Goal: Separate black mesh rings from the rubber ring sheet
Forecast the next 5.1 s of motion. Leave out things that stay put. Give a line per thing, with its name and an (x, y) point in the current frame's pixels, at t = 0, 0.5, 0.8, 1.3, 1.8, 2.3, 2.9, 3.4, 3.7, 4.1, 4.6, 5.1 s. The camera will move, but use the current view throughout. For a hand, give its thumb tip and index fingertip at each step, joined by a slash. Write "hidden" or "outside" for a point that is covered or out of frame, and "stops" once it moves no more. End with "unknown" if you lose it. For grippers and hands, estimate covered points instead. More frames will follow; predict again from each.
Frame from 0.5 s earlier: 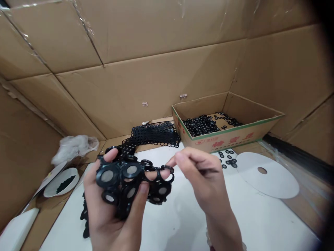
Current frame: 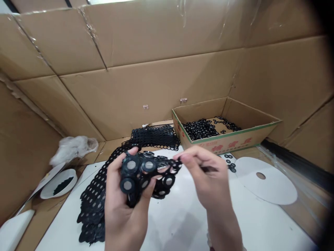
black rubber ring sheet: (148, 176) (122, 174) (123, 169) (132, 171) (98, 177) (112, 183) (136, 181) (136, 177) (134, 169) (117, 176) (134, 175) (127, 176)
slim metal knife: (206, 169) (229, 139) (201, 159) (186, 187) (178, 190) (170, 194) (187, 178) (217, 138) (193, 169) (172, 186) (183, 186) (173, 194)
left hand: (155, 174)/(130, 153) (132, 163)/(89, 144) (140, 161)/(92, 144) (155, 168)/(111, 145) (131, 167)/(53, 155) (137, 170)/(58, 157) (156, 175)/(102, 146) (152, 172)/(96, 145) (150, 162)/(89, 145) (130, 165)/(76, 153) (143, 177)/(110, 148) (143, 174)/(99, 148)
right hand: (183, 154)/(178, 163) (213, 131)/(227, 121) (178, 152)/(178, 136) (165, 168)/(163, 162) unknown

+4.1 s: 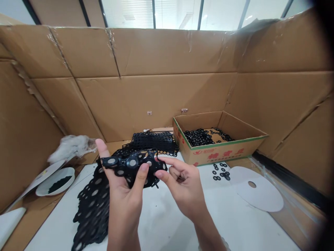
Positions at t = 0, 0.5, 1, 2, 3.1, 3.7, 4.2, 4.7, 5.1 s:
black rubber ring sheet: (133, 167) (147, 168) (141, 169) (134, 167) (134, 161) (140, 163) (155, 167) (133, 168) (128, 167)
slim metal knife: (179, 178) (189, 178) (180, 185) (212, 189) (165, 198) (170, 200) (206, 193) (180, 208) (173, 209)
left hand: (146, 159)/(98, 146) (156, 169)/(124, 145) (155, 167)/(116, 144) (149, 167)/(102, 143) (137, 164)/(115, 150) (138, 167)/(134, 147) (164, 169)/(138, 147) (152, 164)/(98, 150) (145, 161)/(99, 153)
right hand: (156, 171)/(153, 162) (165, 171)/(165, 158) (158, 175)/(154, 159) (286, 227)/(202, 166) (157, 190)/(150, 190) (157, 203)/(152, 198) (197, 203)/(194, 192) (162, 194)/(158, 189) (159, 194)/(153, 188)

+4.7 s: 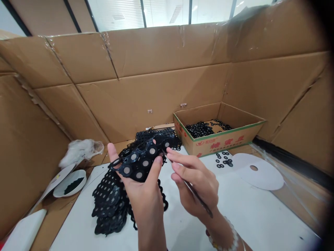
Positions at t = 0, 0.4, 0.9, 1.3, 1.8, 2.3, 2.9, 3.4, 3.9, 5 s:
black rubber ring sheet: (144, 159) (138, 159) (141, 161) (148, 156) (151, 162) (162, 157) (162, 155) (146, 154) (139, 156) (154, 168)
slim metal knife: (188, 184) (182, 186) (178, 172) (179, 165) (191, 157) (219, 137) (212, 138) (203, 170) (188, 182) (205, 199)
small black rubber ring: hidden hidden hidden hidden (165, 149) (192, 142) hidden hidden hidden hidden
left hand: (160, 153)/(110, 147) (153, 152)/(110, 150) (159, 152)/(114, 144) (168, 152)/(122, 142) (168, 153)/(120, 145) (175, 155)/(138, 137) (175, 159)/(143, 136) (160, 152)/(127, 140) (152, 154)/(117, 141) (179, 166)/(133, 143)
right hand: (172, 175)/(168, 171) (169, 177)/(164, 171) (168, 163)/(164, 160) (170, 155)/(166, 153) (171, 151)/(178, 156) (206, 133)/(208, 141) (199, 133)/(200, 141) (181, 165)/(186, 166) (168, 173)/(169, 176) (191, 175)/(187, 180)

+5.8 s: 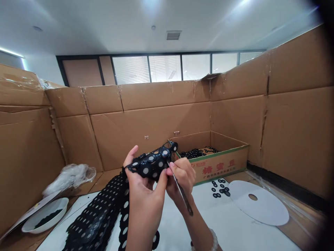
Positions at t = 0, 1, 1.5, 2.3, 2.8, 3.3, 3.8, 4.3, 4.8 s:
black rubber ring sheet: (151, 164) (156, 169) (148, 170) (150, 174) (158, 174) (129, 172) (131, 171) (135, 173) (155, 171)
slim metal knife: (180, 188) (216, 222) (185, 218) (217, 166) (205, 155) (202, 176) (188, 203) (182, 224) (196, 217)
left hand: (170, 164)/(136, 147) (169, 179)/(140, 155) (151, 176)/(134, 155) (168, 177)/(137, 147) (171, 185)/(143, 150) (145, 177)/(114, 153) (146, 176)/(118, 155) (150, 181)/(116, 154) (171, 180)/(138, 161)
right hand: (172, 166)/(167, 170) (185, 173)/(182, 188) (169, 181)/(170, 190) (190, 156)/(190, 168) (196, 150)/(200, 154) (177, 172)/(178, 177) (160, 187)/(159, 196) (166, 191)/(157, 210) (178, 180)/(174, 195)

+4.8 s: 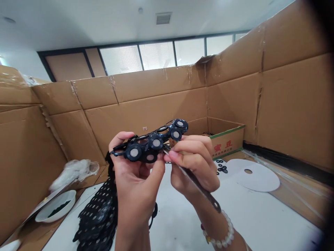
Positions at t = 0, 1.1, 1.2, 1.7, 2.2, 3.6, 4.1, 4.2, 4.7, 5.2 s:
black rubber ring sheet: (151, 145) (154, 140) (155, 141) (154, 142) (156, 141) (153, 139) (153, 147) (153, 146) (157, 147) (157, 159)
slim metal knife: (192, 178) (201, 175) (198, 176) (197, 165) (198, 164) (198, 191) (240, 160) (214, 139) (207, 142) (200, 144)
left hand: (167, 153)/(133, 137) (171, 148)/(141, 136) (170, 149)/(141, 136) (166, 147)/(147, 138) (167, 146)/(152, 141) (156, 148)/(147, 159) (167, 153)/(141, 135) (168, 154)/(145, 135) (152, 156)/(147, 135) (159, 162)/(160, 153)
right hand: (174, 151)/(170, 162) (177, 148)/(174, 158) (177, 149)/(174, 157) (174, 148)/(173, 156) (175, 146)/(175, 155) (167, 156)/(172, 157) (189, 145)/(181, 153) (187, 137)/(185, 151) (176, 131)/(176, 141) (188, 139)/(181, 132)

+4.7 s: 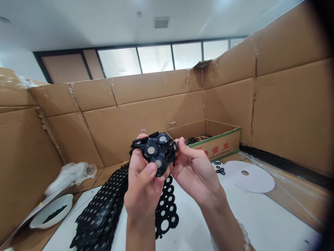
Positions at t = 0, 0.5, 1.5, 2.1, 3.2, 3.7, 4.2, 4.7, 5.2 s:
black rubber ring sheet: (157, 152) (156, 162) (180, 207) (165, 208) (178, 177) (179, 174) (170, 194) (167, 186) (157, 180)
slim metal knife: (204, 147) (198, 149) (175, 164) (171, 170) (196, 146) (196, 149) (187, 163) (188, 158) (191, 158)
left hand: (152, 162)/(146, 141) (157, 166)/(159, 157) (172, 191)/(164, 196) (161, 183)/(155, 192) (156, 168)/(158, 168) (155, 147)/(154, 154) (169, 156)/(162, 154) (168, 157)/(166, 155) (156, 152)/(151, 158)
right hand: (175, 136)/(175, 145) (187, 144)/(180, 138) (159, 161)/(161, 170) (151, 164)/(146, 172) (177, 136)/(181, 151) (178, 144)/(182, 157) (162, 163)/(178, 167) (165, 154)/(170, 160) (183, 143)/(166, 141)

